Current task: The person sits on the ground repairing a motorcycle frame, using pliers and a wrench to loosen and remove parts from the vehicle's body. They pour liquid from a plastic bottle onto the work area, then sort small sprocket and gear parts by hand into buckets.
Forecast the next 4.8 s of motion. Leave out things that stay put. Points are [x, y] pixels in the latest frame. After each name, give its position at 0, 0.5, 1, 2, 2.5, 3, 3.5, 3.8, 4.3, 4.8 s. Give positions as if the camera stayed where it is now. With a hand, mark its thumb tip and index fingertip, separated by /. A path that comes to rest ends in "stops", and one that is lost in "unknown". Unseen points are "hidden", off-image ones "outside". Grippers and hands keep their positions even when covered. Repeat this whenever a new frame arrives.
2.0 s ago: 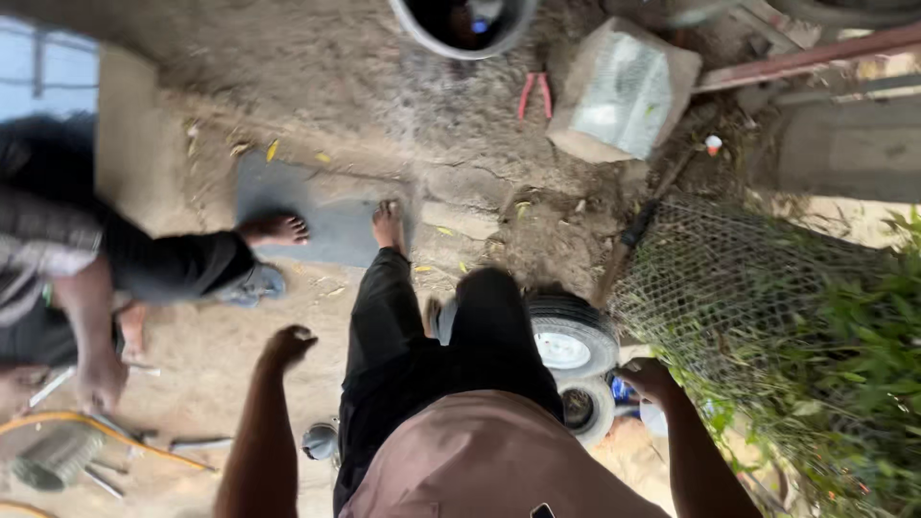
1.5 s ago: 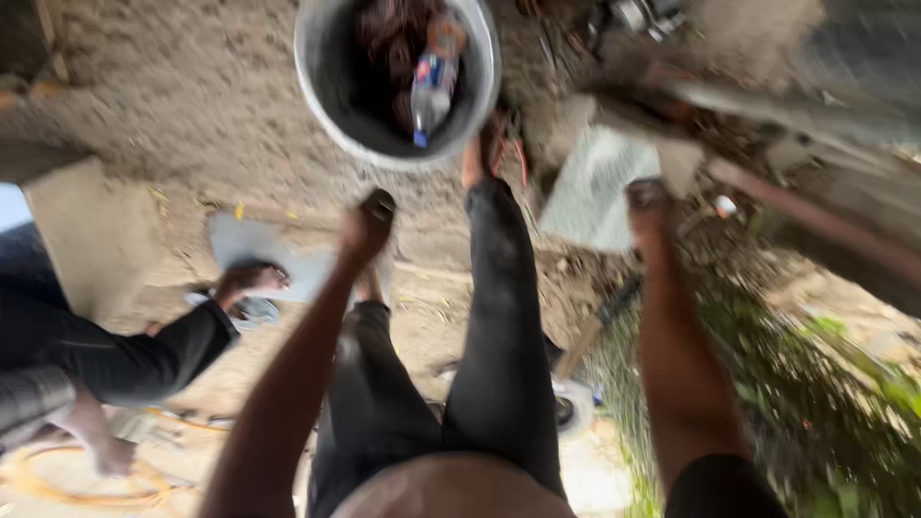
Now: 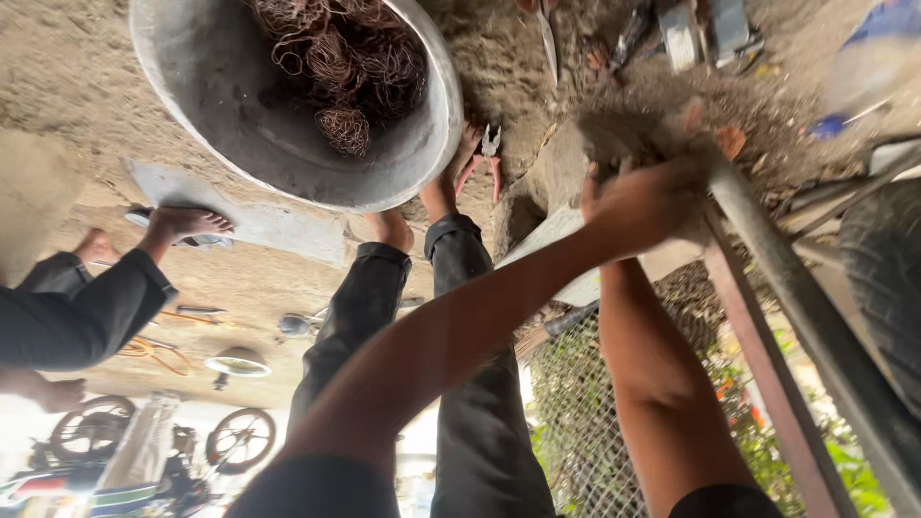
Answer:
round toothed metal stator: hidden hidden hidden [371, 119] [375, 106] [318, 170] [235, 384] [288, 415] [299, 420] [306, 421]
thin copper wire strand: hidden hidden hidden hidden hidden hidden hidden hidden [273, 392] [331, 395]
left hand: [680, 206]/[686, 175] [460, 230]/[453, 210] [311, 265]/[268, 251] [409, 157]/[400, 156] [385, 75]/[387, 97] [314, 145]/[312, 153] [233, 364]/[196, 374] [287, 392]/[258, 396] [288, 418]/[273, 408] [297, 422]/[279, 411]
right hand: [591, 162]/[613, 157] [613, 167]/[634, 158] [599, 67]/[621, 61] outside [447, 60]/[456, 54] [461, 7]/[467, 2] [170, 469]/[162, 459] [261, 408]/[255, 391] [292, 390]/[283, 386] [272, 413]/[271, 420]

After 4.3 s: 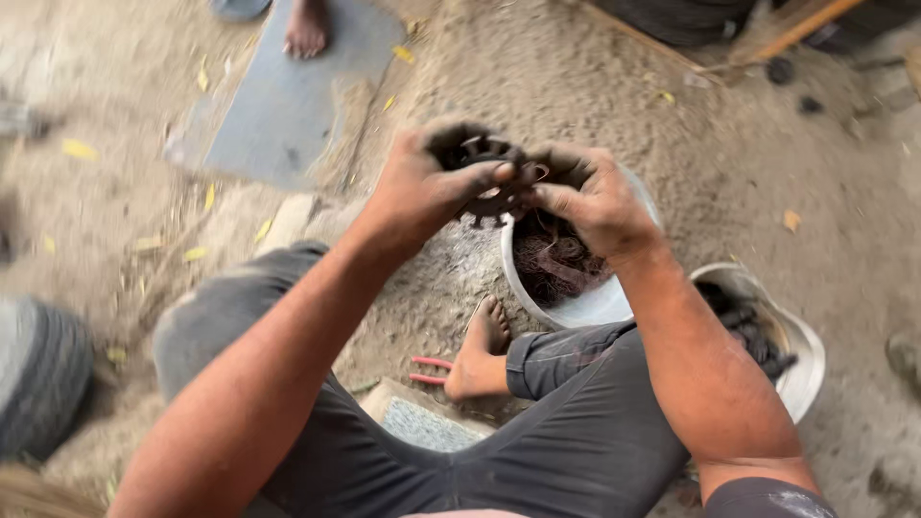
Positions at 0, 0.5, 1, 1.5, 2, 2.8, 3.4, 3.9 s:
round toothed metal stator: [489, 180] [533, 205] [501, 195] [532, 198] [537, 186] [492, 169] [486, 165] [480, 173]
thin copper wire strand: [537, 173] [583, 257] [545, 257] [562, 242] [579, 216] [568, 257] [545, 223] [526, 194]
left hand: [505, 171]/[500, 151] [529, 192]/[530, 172] [502, 171]/[500, 167] [523, 169]/[526, 166] [534, 142]/[525, 151] [479, 116]/[478, 131] [489, 129]/[471, 132] [481, 123]/[460, 138]
right hand: [531, 194]/[517, 177] [584, 188]/[570, 178] [548, 167]/[540, 148] [590, 183]/[578, 176] [601, 195]/[593, 188] [575, 193]/[581, 182] [525, 224]/[530, 187] [542, 222]/[536, 199]

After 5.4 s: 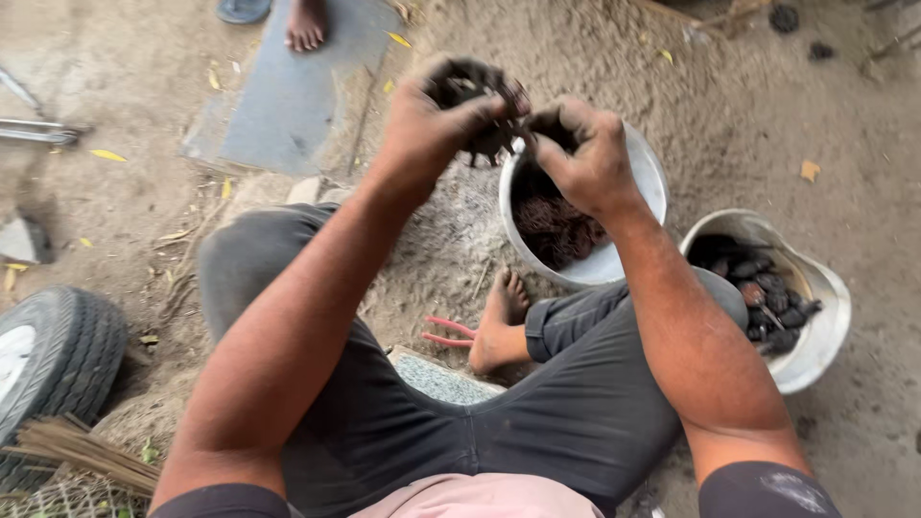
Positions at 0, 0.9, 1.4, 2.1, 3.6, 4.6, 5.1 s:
round toothed metal stator: [485, 118] [473, 104] [450, 84] [464, 101] [473, 94] [457, 87] [466, 102]
left hand: [497, 105]/[489, 81] [483, 90]/[476, 78] [466, 67]/[461, 55] [478, 82]/[473, 63] [472, 77]/[461, 57] [471, 75]/[463, 56] [473, 79]/[468, 64]
right hand: [534, 137]/[531, 130] [530, 143]/[522, 126] [568, 111]/[549, 106] [547, 112]/[533, 109] [565, 96]/[556, 95] [590, 94]/[592, 106] [524, 123]/[521, 106]

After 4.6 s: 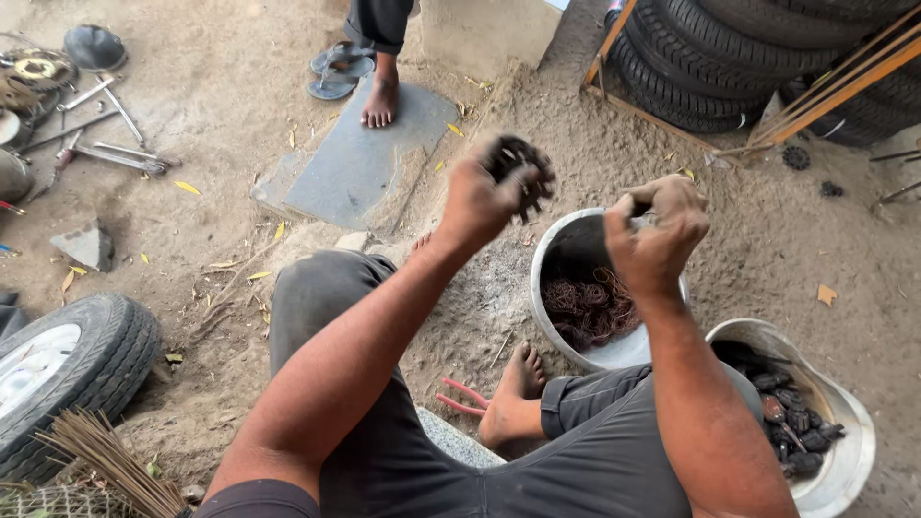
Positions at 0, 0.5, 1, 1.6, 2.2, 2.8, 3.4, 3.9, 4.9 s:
round toothed metal stator: [517, 174] [521, 187] [514, 171] [524, 191] [518, 184] [547, 188] [529, 180] [525, 169] [512, 182]
thin copper wire strand: hidden hidden hidden hidden hidden [569, 235] [566, 234] [561, 261] [545, 232]
left hand: [529, 166]/[526, 152] [530, 169]/[527, 158] [526, 157]/[522, 143] [529, 173]/[524, 155] [526, 172]/[525, 159] [554, 192]/[550, 171] [538, 171]/[539, 165] [533, 158]/[534, 158] [522, 171]/[517, 165]
right hand: [627, 195]/[627, 205] [569, 210]/[568, 196] [622, 195]/[614, 197] [579, 196]/[573, 193] [572, 223]/[568, 201] [582, 207]/[580, 198] [577, 217]/[573, 202] [573, 222]/[577, 223] [557, 226]/[554, 208]

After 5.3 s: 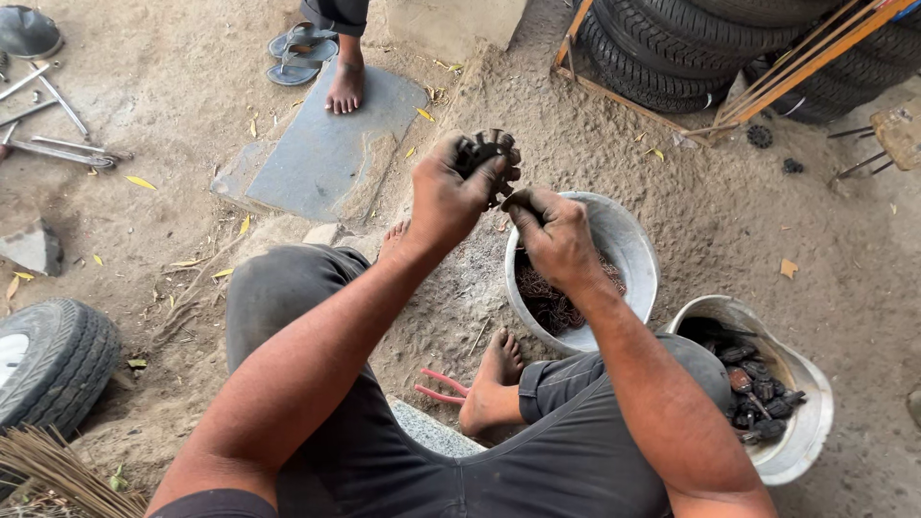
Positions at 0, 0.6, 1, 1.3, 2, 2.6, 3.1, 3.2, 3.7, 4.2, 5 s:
round toothed metal stator: [486, 167] [488, 151] [500, 158] [486, 150] [488, 162] [483, 164] [481, 154] [487, 156] [492, 167] [468, 149] [480, 166]
thin copper wire strand: [508, 206] [520, 231] [528, 248] [534, 260] hidden hidden hidden hidden hidden hidden hidden
left hand: [497, 159]/[492, 154] [491, 134]/[483, 132] [514, 156]/[508, 150] [499, 139]/[495, 137] [491, 148]/[483, 148] [489, 150]/[484, 151] [489, 141]/[483, 138] [491, 142]/[484, 141] [498, 153]/[493, 153] [480, 135]/[478, 133] [491, 147]/[492, 146]
right hand: [522, 205]/[518, 199] [551, 203]/[543, 201] [551, 195]/[543, 186] [567, 202]/[553, 198] [546, 191]/[535, 193] [542, 209]/[540, 191] [554, 200]/[544, 201] [567, 191]/[558, 192] [531, 204]/[525, 190] [562, 196]/[557, 198] [523, 202]/[526, 201]

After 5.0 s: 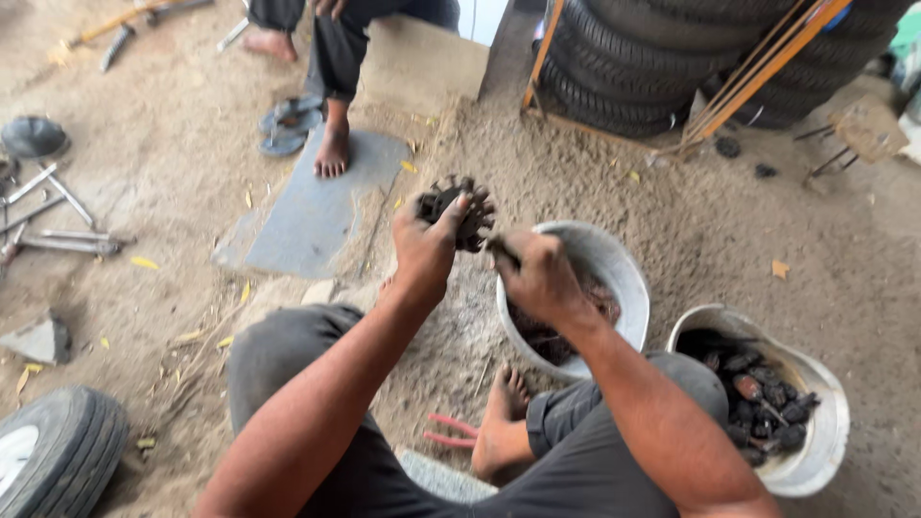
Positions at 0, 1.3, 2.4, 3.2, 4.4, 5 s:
right hand: [502, 242]/[505, 241] [523, 237]/[523, 236] [513, 242]/[512, 241] [506, 246]/[500, 236] [527, 220]/[522, 221] [510, 241]/[507, 222]

